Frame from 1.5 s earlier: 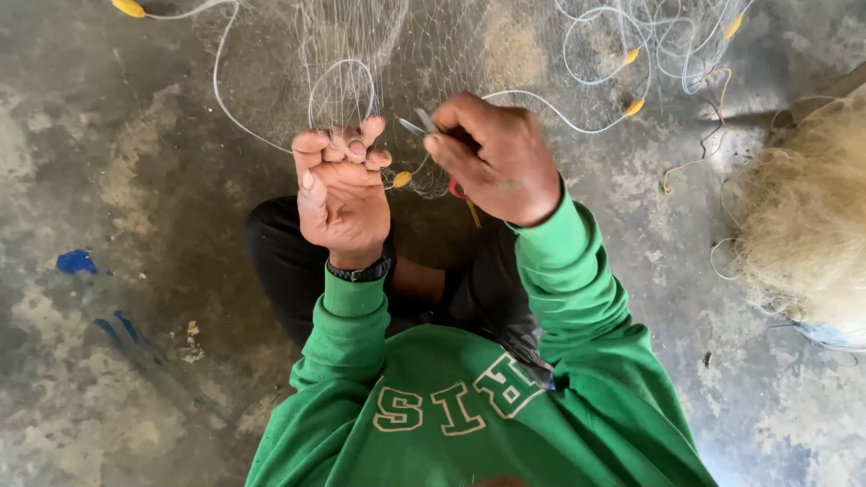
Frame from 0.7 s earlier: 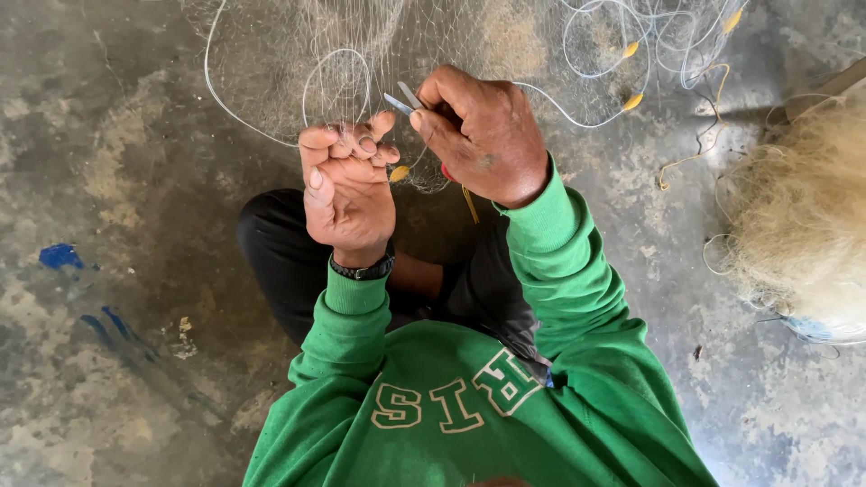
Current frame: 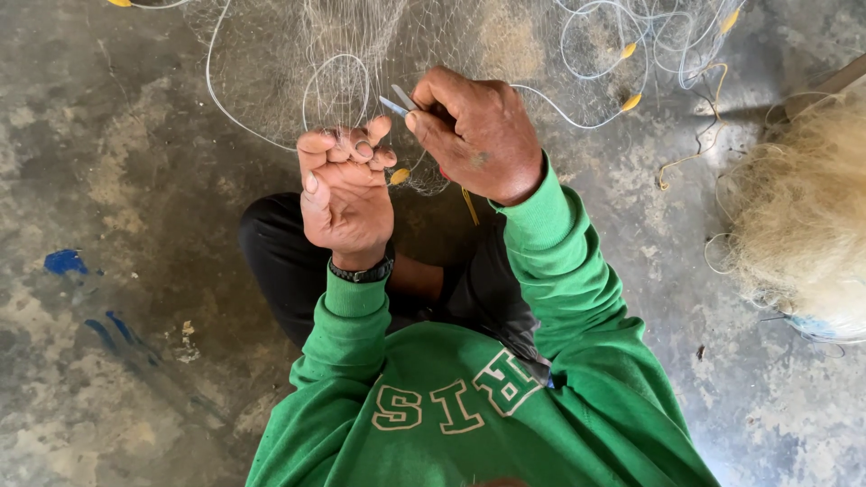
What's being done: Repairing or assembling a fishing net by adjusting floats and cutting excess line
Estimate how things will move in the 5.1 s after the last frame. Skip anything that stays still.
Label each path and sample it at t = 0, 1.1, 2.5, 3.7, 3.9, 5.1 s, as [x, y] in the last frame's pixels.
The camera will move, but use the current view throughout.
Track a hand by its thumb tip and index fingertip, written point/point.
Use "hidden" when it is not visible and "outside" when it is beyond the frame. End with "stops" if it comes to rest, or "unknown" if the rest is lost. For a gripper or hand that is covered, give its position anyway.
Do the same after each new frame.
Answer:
red-handled scissors: [417, 124] [402, 91] [407, 141] [401, 235] [401, 240] [426, 251]
fishing net with yellow floats: [403, 70] [402, 65] [407, 74] [392, 74] [394, 79] [379, 81]
left hand: [312, 178]/[333, 145] [310, 177]/[330, 142] [299, 172]/[336, 140] [160, 165]/[191, 127] [148, 165]/[180, 132] [186, 169]/[200, 134]
right hand: [417, 113]/[435, 125] [407, 96]/[413, 103] [412, 138]/[419, 149] [410, 237]/[413, 237] [412, 242]/[413, 241] [467, 166]/[468, 163]

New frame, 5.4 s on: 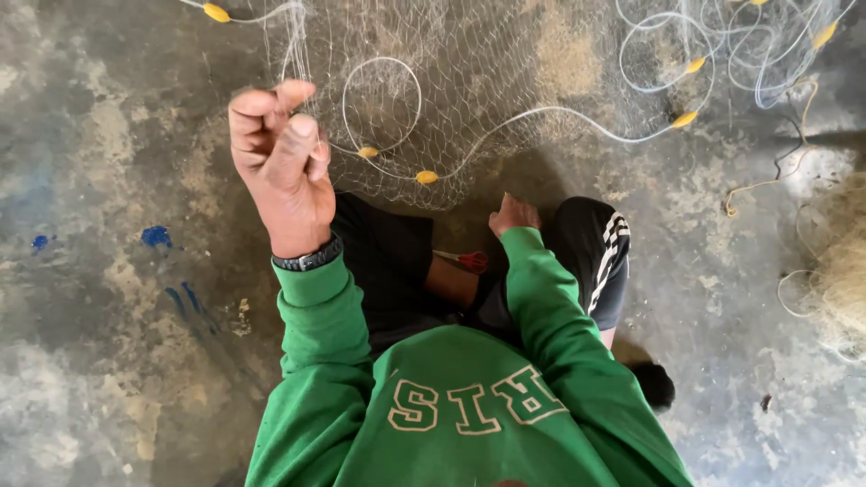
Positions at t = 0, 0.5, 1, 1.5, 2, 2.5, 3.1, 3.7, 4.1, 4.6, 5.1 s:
red-handled scissors: [464, 260] [450, 255] [448, 241] [432, 176] [405, 149] [404, 144] [457, 128] [493, 205] [491, 199] [494, 199] [503, 211]
fishing net with yellow floats: [417, 92] [405, 82] [405, 84] [443, 70] [427, 50] [422, 47] [418, 69] [413, 89] [424, 90] [427, 98] [429, 112]
left hand: [304, 118]/[274, 112] [296, 88]/[256, 82] [309, 96]/[279, 77] [359, 100]/[325, 82] [370, 101]/[336, 88] [377, 103]/[341, 82] [356, 98]/[321, 75] [295, 108]/[272, 99] [305, 112]/[285, 115] [314, 144]/[308, 124] [311, 152]/[304, 138]
right hand: [496, 214]/[507, 204] [472, 263]/[466, 249] [463, 254]/[451, 250] [429, 156]/[424, 159] [401, 119]/[411, 125] [399, 112]/[401, 114] [466, 91]/[457, 93] [496, 188]/[489, 196] [493, 202]/[495, 204] [499, 203]/[497, 202] [511, 216]/[509, 217]

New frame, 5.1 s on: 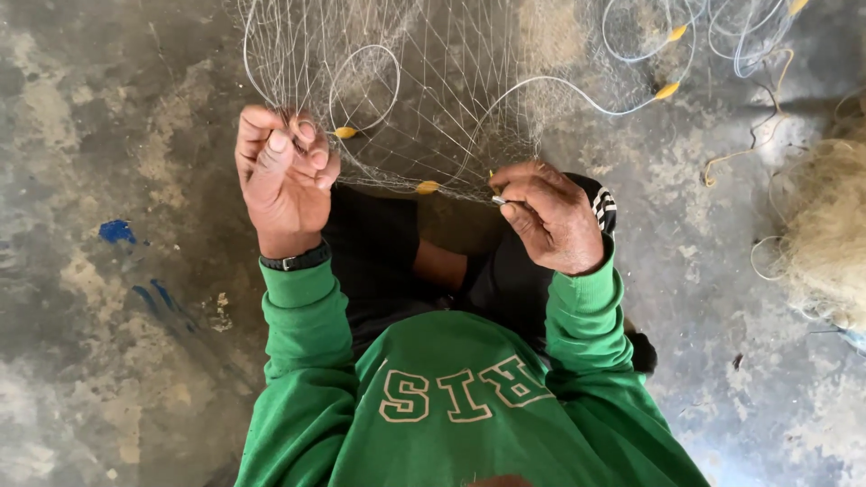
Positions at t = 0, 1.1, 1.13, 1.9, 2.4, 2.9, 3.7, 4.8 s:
red-handled scissors: [502, 202] [472, 240] [473, 239] [449, 244] [445, 238] [487, 152] [421, 145] [396, 129]
fishing net with yellow floats: [413, 92] [422, 97] [425, 96] [433, 99] [428, 96] [425, 72] [411, 67] [408, 56]
left hand: [282, 139]/[274, 124] [377, 117]/[350, 98] [370, 118]/[347, 96] [383, 140]/[354, 109] [394, 166]/[364, 116] [412, 173]/[375, 134] [418, 180]/[376, 138] [394, 156]/[379, 142]
right hand: [504, 202]/[502, 203] [475, 247]/[473, 240] [475, 245]/[474, 239] [454, 247]/[456, 245] [448, 240]/[448, 241] [491, 150]/[496, 155] [428, 145]/[432, 144] [404, 130]/[414, 127]

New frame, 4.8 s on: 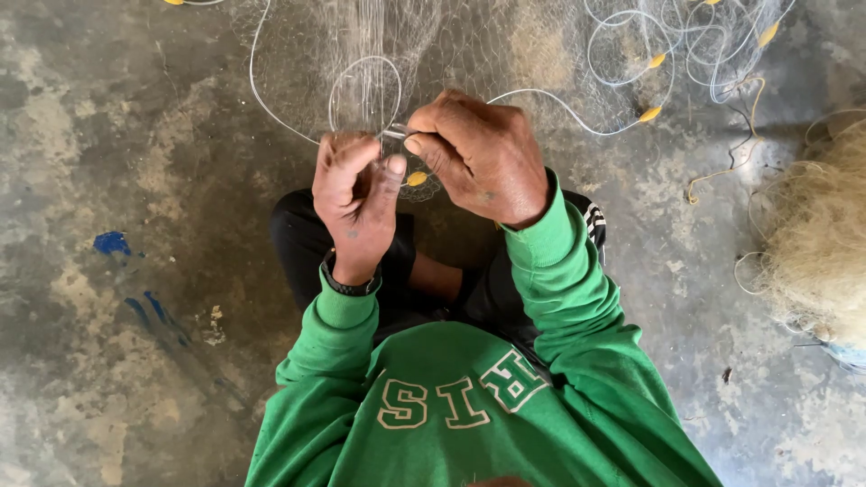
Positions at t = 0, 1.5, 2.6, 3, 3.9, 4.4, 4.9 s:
red-handled scissors: [401, 135] [403, 129] [384, 167] [385, 169] [397, 165] [420, 204] [458, 227]
fishing net with yellow floats: [413, 70] [408, 67] [401, 87] [398, 88] [399, 87] [398, 95] [408, 104]
left hand: [398, 162]/[384, 148] [388, 162]/[389, 152] [360, 197]/[368, 185] [359, 196]/[367, 183] [362, 191]/[370, 182] [307, 179]/[304, 160] [307, 172]/[297, 162]
right hand: [409, 136]/[417, 134] [413, 126]/[417, 129] [395, 168]/[402, 167] [395, 171]/[405, 169] [408, 170]/[411, 173] [417, 203]/[417, 206] [456, 231]/[455, 232]

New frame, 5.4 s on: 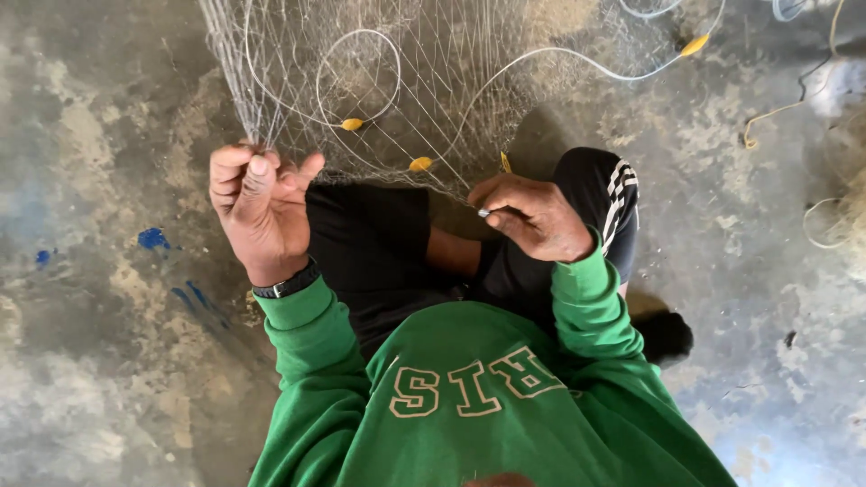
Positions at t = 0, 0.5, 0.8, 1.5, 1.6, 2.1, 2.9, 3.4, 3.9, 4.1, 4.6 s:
red-handled scissors: [486, 214] [505, 208] [505, 207] [414, 260] [400, 263] [331, 295] [341, 262] [417, 290] [633, 425] [584, 378] [456, 190]
fishing net with yellow floats: [386, 84] [389, 91] [388, 88] [377, 77] [370, 78] [337, 95] [371, 75] [377, 63] [321, 89] [315, 93] [338, 88]
left hand: [260, 162]/[249, 158] [260, 164]/[251, 159] [259, 165]/[250, 160] [198, 174]/[191, 165] [195, 182]/[176, 162] [174, 259]/[168, 240] [335, 229]/[349, 214] [301, 190]/[335, 159] [251, 193]/[267, 191] [246, 199]/[261, 193] [244, 208]/[255, 204]
right hand: [487, 217]/[483, 217] [508, 211]/[500, 209] [507, 213]/[499, 210] [414, 257]/[417, 259] [399, 261]/[403, 260] [332, 293]/[337, 287] [336, 262]/[347, 259] [421, 292]/[416, 286] [668, 378]/[678, 441] [480, 204]/[472, 212] [501, 121]/[513, 118]

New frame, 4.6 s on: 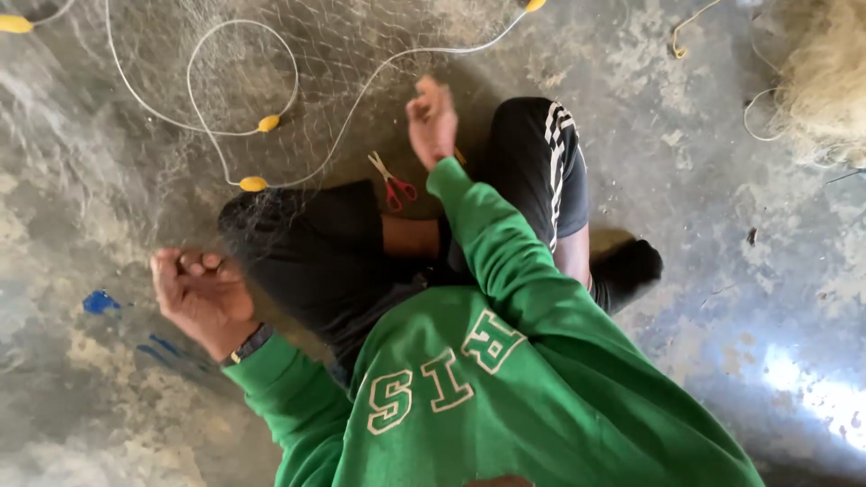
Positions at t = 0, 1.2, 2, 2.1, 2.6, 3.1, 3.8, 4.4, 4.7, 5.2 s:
fishing net with yellow floats: [223, 108] [249, 108] [286, 135] [285, 131] [280, 141] [301, 116] [320, 167] [294, 167] [285, 159] [359, 193]
left hand: [160, 265]/[170, 257] [309, 182]/[312, 180] [257, 254]/[272, 240] [238, 261]/[250, 247] [202, 266]/[194, 267] [338, 225]/[362, 210] [165, 273]/[188, 266] [292, 288]/[271, 278] [297, 274]/[263, 263] [328, 292]/[309, 288]
right hand: [419, 97]/[430, 91] [322, 290]/[312, 275] [397, 130]/[399, 141] [398, 122]/[397, 126] [360, 151]/[362, 147] [357, 190]/[364, 190] [460, 136]/[462, 126] [430, 201]/[410, 201] [392, 200]/[373, 203] [433, 262]/[436, 251]

